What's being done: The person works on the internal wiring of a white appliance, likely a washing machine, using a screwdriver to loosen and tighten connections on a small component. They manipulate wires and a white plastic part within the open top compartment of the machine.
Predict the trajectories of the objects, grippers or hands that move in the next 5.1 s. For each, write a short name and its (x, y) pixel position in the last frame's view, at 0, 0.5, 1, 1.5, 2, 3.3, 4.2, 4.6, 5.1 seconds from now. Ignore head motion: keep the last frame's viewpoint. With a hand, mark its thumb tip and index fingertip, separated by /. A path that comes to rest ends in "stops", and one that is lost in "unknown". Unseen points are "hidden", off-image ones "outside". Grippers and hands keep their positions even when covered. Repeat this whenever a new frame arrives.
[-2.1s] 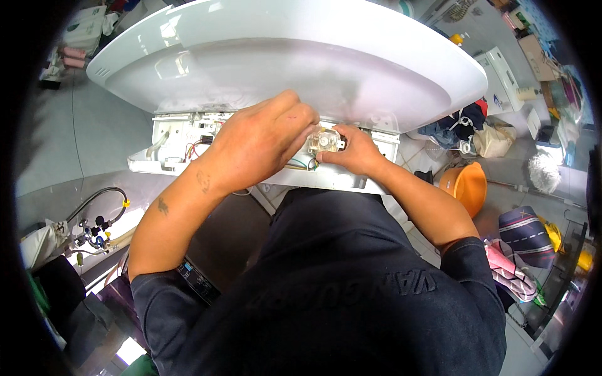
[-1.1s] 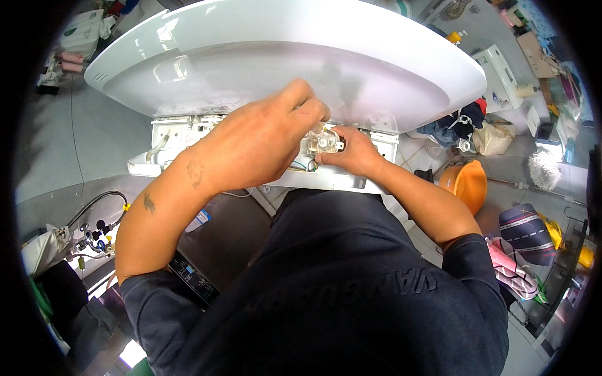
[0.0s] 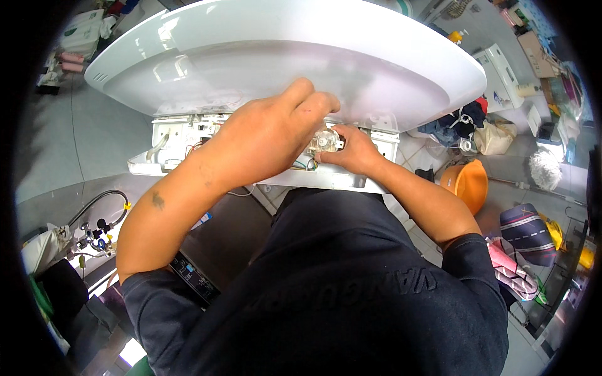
screwdriver with clear and yellow handle: hidden (319, 121) (317, 122) (312, 116) (315, 113) (313, 113) (308, 111) (291, 142) (292, 145)
left hand: (315, 130)/(323, 106) (304, 125)/(320, 111) (300, 120)/(303, 103) (304, 115)/(309, 89) (299, 121)/(306, 93) (311, 118)/(314, 89) (309, 117)/(300, 101) (290, 147)/(280, 133) (292, 152)/(284, 139)
right hand: (318, 158)/(327, 138) (323, 163)/(330, 134) (328, 165)/(330, 133) (326, 159)/(329, 138) stops

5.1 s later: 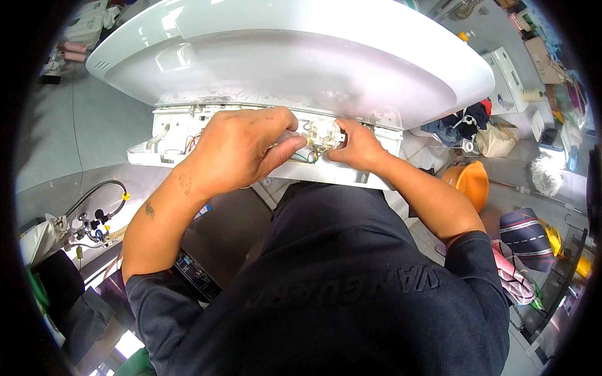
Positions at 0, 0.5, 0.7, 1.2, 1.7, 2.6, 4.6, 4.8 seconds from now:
left hand: (295, 145)/(288, 131) (293, 146)/(286, 132) (293, 145)/(287, 131) (278, 152)/(293, 137) (281, 144)/(289, 120) (279, 146)/(295, 122) (291, 142)/(304, 108) (292, 140)/(307, 111)

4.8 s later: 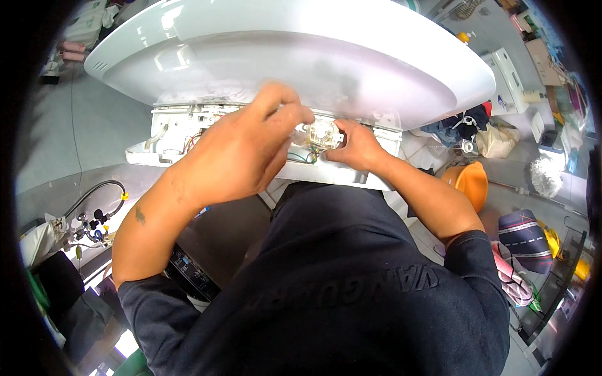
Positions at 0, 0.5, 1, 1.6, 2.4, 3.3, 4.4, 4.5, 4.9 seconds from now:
screwdriver with clear and yellow handle: (302, 136) (295, 138) (293, 138) (281, 139) (256, 127) stops
left hand: (289, 142)/(304, 113) (294, 143)/(304, 105) (278, 141)/(294, 106) (267, 140)/(275, 115) (235, 130)/(243, 116) (269, 132)/(275, 117) (250, 130)/(249, 127) (252, 131)/(252, 121) (315, 157)/(327, 118)

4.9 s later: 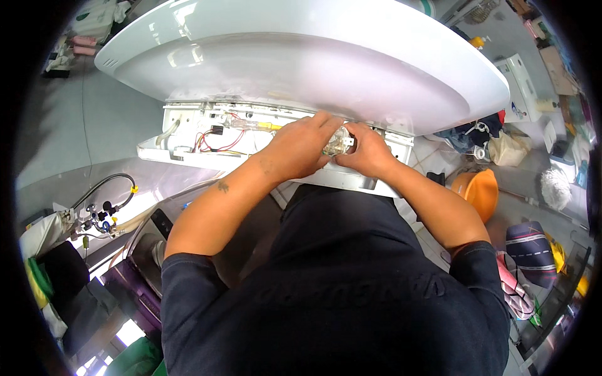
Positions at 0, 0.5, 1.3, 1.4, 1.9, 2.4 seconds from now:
clear plastic timer cover: (337, 140) (332, 142) (325, 138) (323, 138) (306, 130) (208, 114)
left hand: (326, 158)/(338, 120) (322, 154)/(334, 127) (318, 152)/(331, 119) (317, 152)/(330, 120) (308, 144)/(317, 109) (213, 129)/(203, 99)

